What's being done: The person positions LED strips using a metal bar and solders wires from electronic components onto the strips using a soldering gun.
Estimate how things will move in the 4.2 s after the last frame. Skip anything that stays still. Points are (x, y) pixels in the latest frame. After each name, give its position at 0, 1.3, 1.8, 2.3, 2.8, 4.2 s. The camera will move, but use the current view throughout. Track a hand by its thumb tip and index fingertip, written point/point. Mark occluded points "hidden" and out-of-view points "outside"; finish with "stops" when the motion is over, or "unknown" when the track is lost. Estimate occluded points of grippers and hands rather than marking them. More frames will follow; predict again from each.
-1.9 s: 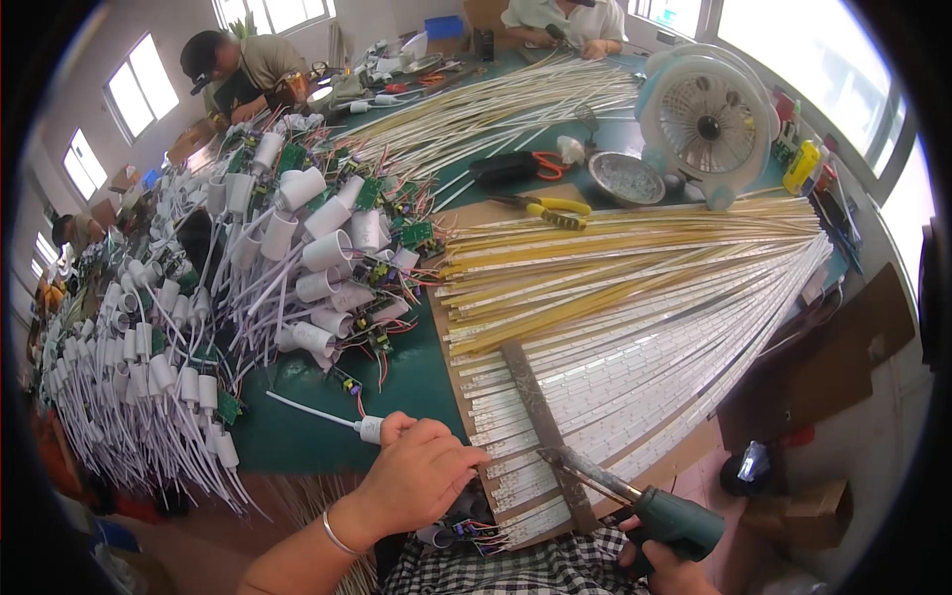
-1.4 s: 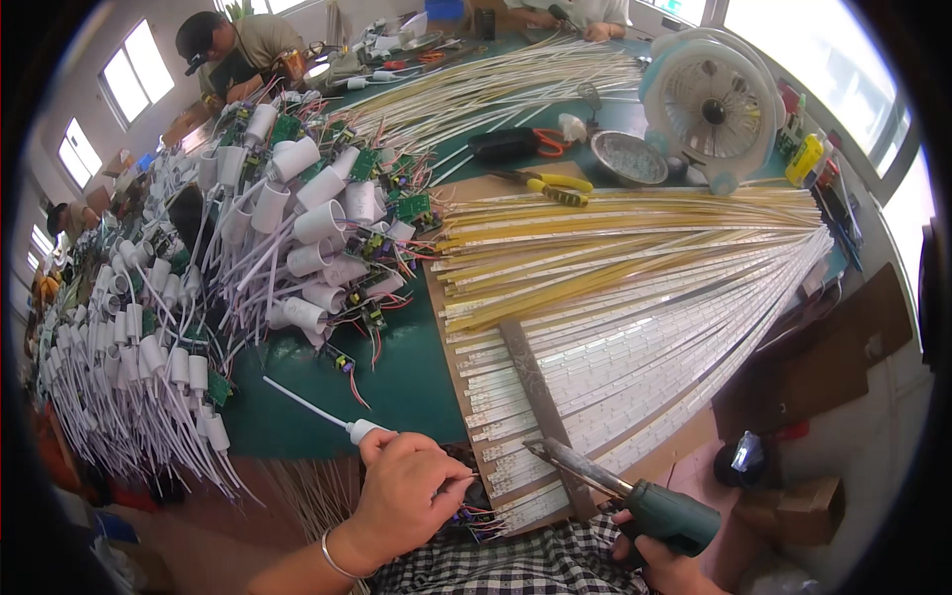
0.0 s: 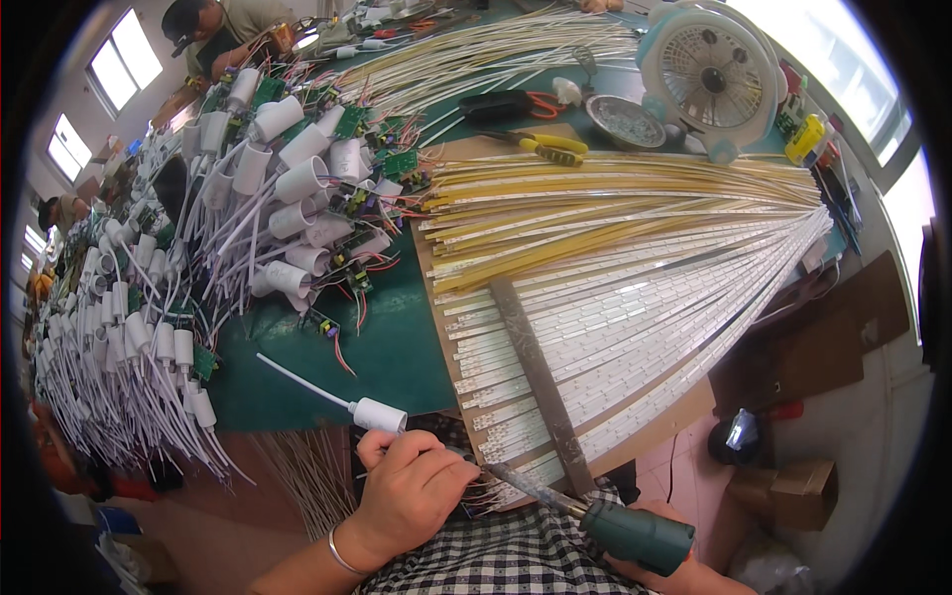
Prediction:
green soldering gun: (625, 531) (638, 534) (627, 534) (643, 525) (589, 445) (582, 445)
right hand: (599, 551)/(608, 515) (610, 548)/(621, 512) (604, 552)/(610, 520) (611, 548)/(622, 506) (550, 511)/(562, 388) (539, 504)/(541, 417)

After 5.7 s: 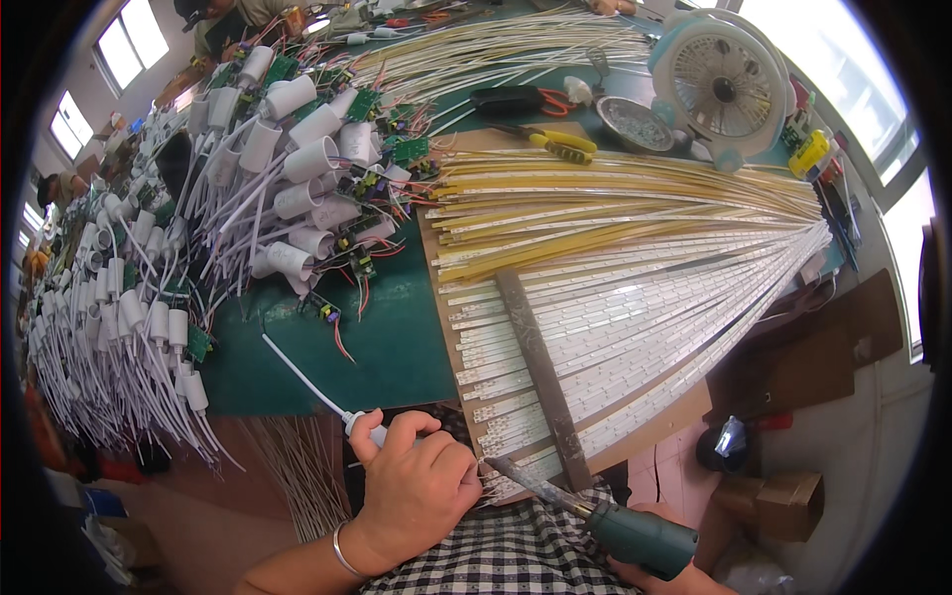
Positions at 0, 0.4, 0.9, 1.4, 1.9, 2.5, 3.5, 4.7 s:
green soldering gun: (629, 534) (647, 517) (669, 464) (661, 460) (660, 451) (660, 446) (635, 531) (639, 529)
right hand: (599, 553)/(610, 515) (605, 534)/(622, 501) (673, 493)/(642, 466) (670, 483)/(630, 475) (679, 473)/(631, 468) (677, 468)/(640, 464) (605, 547)/(615, 512) (608, 539)/(622, 504)

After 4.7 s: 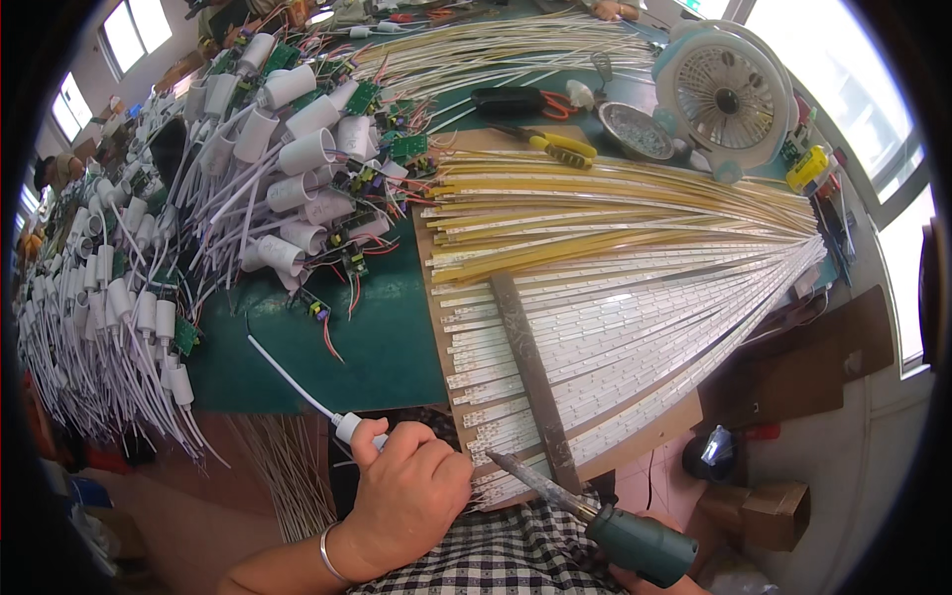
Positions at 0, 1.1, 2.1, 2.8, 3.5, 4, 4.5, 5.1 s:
green soldering gun: (629, 540) (704, 155) (774, 203) (763, 375) (667, 521) (642, 535) (631, 541) (627, 539)
white cylindrical driver with cable: (360, 433) (362, 432) (328, 442) (406, 452) hidden hidden hidden hidden
white cylindrical driver with cable: (290, 278) (290, 278) (290, 278) (306, 303) (372, 400) (371, 406) (369, 431) (369, 440)
left hand: (460, 478)/(459, 476) (458, 469)/(449, 469) (417, 481)/(401, 458) (362, 378)/(372, 373) (452, 476)/(464, 468) (450, 479)/(463, 470) (455, 487)/(464, 478) (454, 477)/(461, 469)
right hand: (597, 549)/(613, 515) (688, 154)/(689, 169) (772, 227)/(757, 219) (753, 413)/(739, 375) (633, 544)/(633, 516) (609, 555)/(613, 526) (603, 548)/(613, 520) (601, 547)/(612, 519)

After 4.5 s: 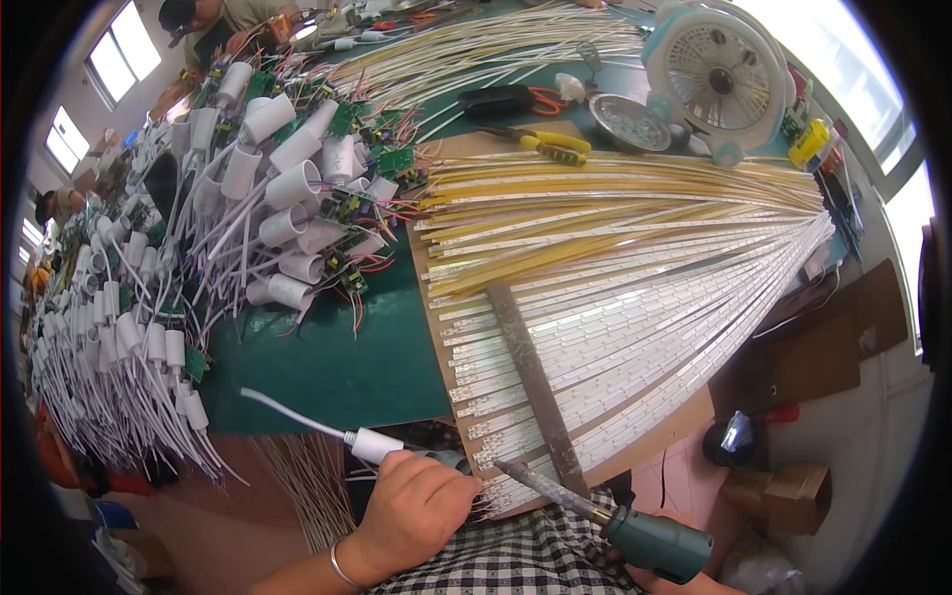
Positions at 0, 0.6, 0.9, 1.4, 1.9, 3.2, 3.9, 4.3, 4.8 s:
left hand: (466, 496)/(473, 487) (464, 485)/(469, 478) (467, 484)/(471, 475) stops

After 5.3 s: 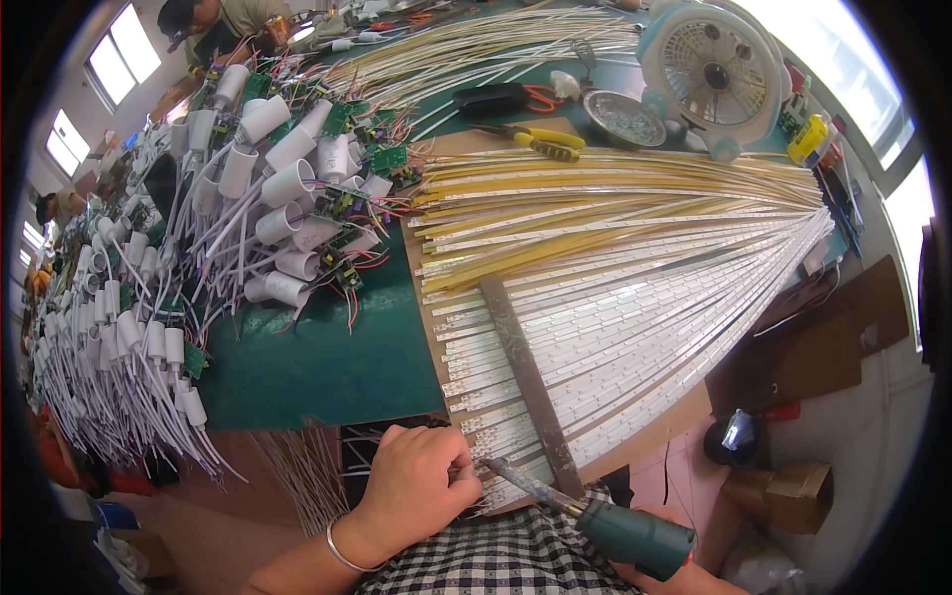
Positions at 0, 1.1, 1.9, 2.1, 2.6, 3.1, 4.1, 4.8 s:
green soldering gun: (623, 535) (621, 539) (620, 541) (619, 539) (662, 518) (664, 432) (676, 433) (747, 271)
right hand: (604, 548)/(617, 513) (601, 558)/(617, 518) (599, 560)/(615, 519) (599, 559)/(617, 513) (612, 544)/(619, 514) (684, 447)/(622, 450) (692, 445)/(644, 441) (746, 289)/(724, 267)

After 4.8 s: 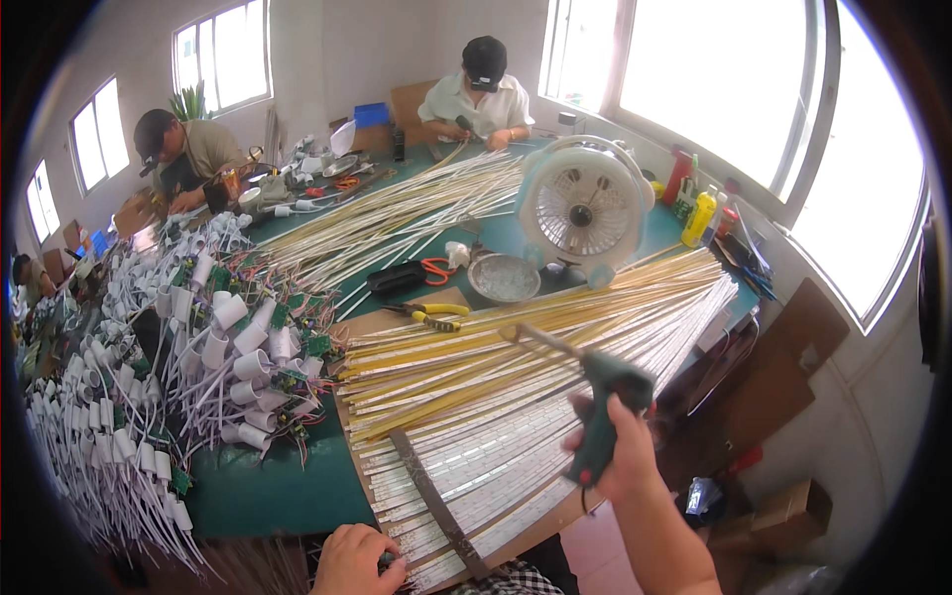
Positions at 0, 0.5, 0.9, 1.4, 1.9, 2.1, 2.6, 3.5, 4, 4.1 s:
green soldering gun: (613, 384) (567, 283) (588, 281) (577, 286) (589, 283) (600, 287) (601, 292) (596, 285) (595, 288) (593, 294)
crumpled white wad: (457, 254) (457, 254) (457, 254) (457, 254) (457, 254) (457, 254) (462, 251) (529, 262) (509, 248) (496, 235)
left hand: (399, 558)/(386, 556) (394, 551)/(383, 548) (394, 551)/(385, 547) (388, 544)/(380, 540) (453, 277)/(447, 245) (456, 273)/(460, 248) (453, 260)/(444, 244) (502, 272)/(512, 269) (504, 256)/(498, 252) (492, 247)/(487, 240)
right hand: (610, 400)/(595, 385) (556, 290)/(565, 289) (573, 286)/(578, 289) (568, 299)/(576, 295) (591, 285)/(578, 296) (611, 289)/(591, 301) (615, 292)/(595, 299) (606, 286)/(588, 295) (608, 294)/(587, 298) (605, 300)/(584, 306)

